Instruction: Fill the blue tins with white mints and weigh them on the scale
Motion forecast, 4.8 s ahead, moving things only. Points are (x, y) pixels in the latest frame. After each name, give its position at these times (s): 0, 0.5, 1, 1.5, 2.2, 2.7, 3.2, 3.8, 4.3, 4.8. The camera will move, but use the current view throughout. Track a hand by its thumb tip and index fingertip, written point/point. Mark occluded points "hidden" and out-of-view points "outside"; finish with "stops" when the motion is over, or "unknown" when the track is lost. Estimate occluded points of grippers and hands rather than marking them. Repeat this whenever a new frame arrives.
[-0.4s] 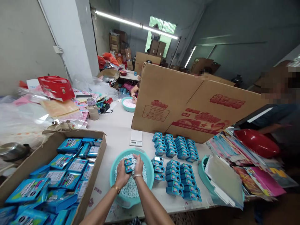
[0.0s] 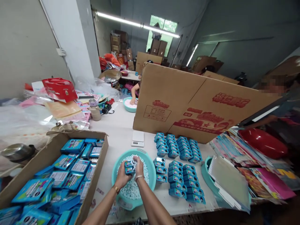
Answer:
pair of blue tins: (130, 167) (132, 173) (128, 177) (123, 180) (130, 173) (131, 174) (131, 175) (164, 192) (162, 190) (162, 183)
left hand: (130, 176)/(127, 162) (132, 182)/(129, 167) (130, 188)/(126, 169) (125, 188)/(123, 170) (128, 180)/(128, 166) (132, 184)/(130, 167) (133, 185)/(130, 168) (163, 203)/(162, 177) (144, 187)/(135, 178) (99, 174)/(82, 167)
right hand: (137, 156)/(132, 158) (143, 158)/(137, 160) (140, 167)/(138, 166) (133, 172)/(134, 176) (137, 166)/(136, 163) (137, 162)/(134, 162) (143, 176)/(144, 165) (171, 208)/(165, 178) (169, 201)/(163, 181) (155, 202)/(150, 192)

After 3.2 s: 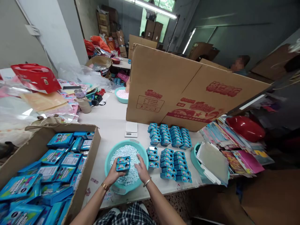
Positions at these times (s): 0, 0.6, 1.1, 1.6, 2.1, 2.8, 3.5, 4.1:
pair of blue tins: (123, 164) (155, 177) (154, 175) (154, 169) stops
pair of blue tins: hidden hidden hidden hidden hidden (37, 175) (25, 195) (120, 165)
left hand: (125, 173)/(122, 158) (154, 186)/(153, 164) (136, 174)/(128, 166) (89, 166)/(70, 160) (72, 182)/(68, 167) (62, 174)/(62, 170) (11, 203)/(10, 186) (115, 166)/(115, 160)
right hand: (135, 164)/(136, 154) (161, 189)/(156, 164) (160, 183)/(155, 167) (147, 186)/(142, 177) (87, 192)/(83, 189) (54, 172)/(39, 163) (76, 151)/(76, 154) (141, 160)/(137, 162)

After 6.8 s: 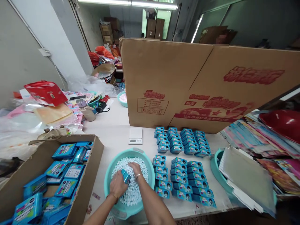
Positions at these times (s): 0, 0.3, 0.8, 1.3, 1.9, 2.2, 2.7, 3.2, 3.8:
pair of blue tins: (125, 176) (123, 182) (122, 177) (124, 178) (124, 177) (128, 180) (121, 184) (124, 182) (125, 176)
left hand: (124, 184)/(122, 172) (124, 188)/(119, 175) (123, 185)/(119, 171) (124, 183)/(121, 168) (124, 188)/(124, 172) (124, 187)/(124, 172) (123, 192)/(115, 179) (122, 190)/(123, 177) (127, 184)/(124, 170)
right hand: (128, 162)/(127, 166) (131, 164)/(129, 167) (127, 160)/(126, 166) (128, 163)/(123, 168) (133, 166)/(128, 166) (133, 167)/(129, 165) (124, 167)/(122, 166) (133, 171)/(132, 172) (131, 164)/(129, 165)

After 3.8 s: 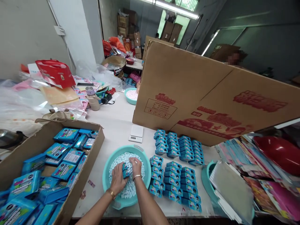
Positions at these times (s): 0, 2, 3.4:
pair of blue tins: (125, 171) (127, 168) (125, 178)
left hand: (126, 178)/(125, 165) (126, 177)/(126, 163) (125, 191)/(125, 169)
right hand: (133, 160)/(131, 161) (136, 158)/(132, 155) (146, 167)/(142, 162)

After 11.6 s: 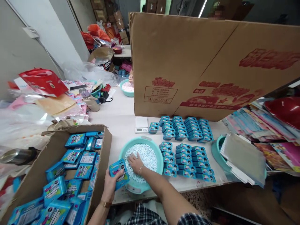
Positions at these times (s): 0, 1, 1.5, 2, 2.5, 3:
pair of blue tins: (119, 174) (138, 164) (136, 165) (135, 162) (137, 161) (136, 165)
left hand: (123, 170)/(117, 166) (138, 167)/(134, 157) (138, 168)/(133, 157) (139, 167)/(133, 156) (139, 169)/(135, 158) (136, 168)/(133, 161)
right hand: (131, 165)/(127, 159) (143, 150)/(142, 153) (140, 151)/(139, 153) (140, 150)/(138, 155) (140, 152)/(137, 158) (142, 147)/(142, 144)

